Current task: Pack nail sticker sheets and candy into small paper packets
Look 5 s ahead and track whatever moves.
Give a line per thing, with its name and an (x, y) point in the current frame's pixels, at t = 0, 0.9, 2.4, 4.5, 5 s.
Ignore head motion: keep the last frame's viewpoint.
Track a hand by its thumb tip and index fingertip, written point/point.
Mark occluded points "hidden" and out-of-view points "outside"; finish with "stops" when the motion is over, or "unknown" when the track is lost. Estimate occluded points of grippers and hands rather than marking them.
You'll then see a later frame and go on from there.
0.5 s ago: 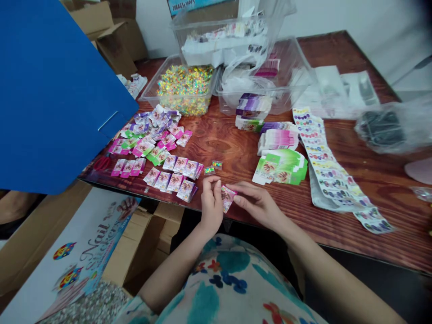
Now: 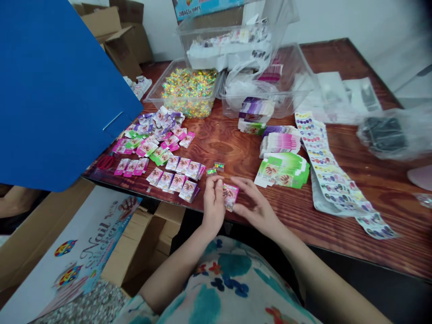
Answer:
pink paper packet: (230, 196) (232, 198) (188, 190) stops
green paper packet: (163, 157) (163, 157) (157, 151) (207, 180) (227, 196)
left hand: (219, 181)/(223, 180) (233, 193)/(223, 184) (161, 157)/(157, 161) (217, 184)/(210, 171) (237, 200)/(227, 186)
right hand: (231, 206)/(229, 180) (222, 205)/(219, 181) (195, 138)/(193, 140) unknown

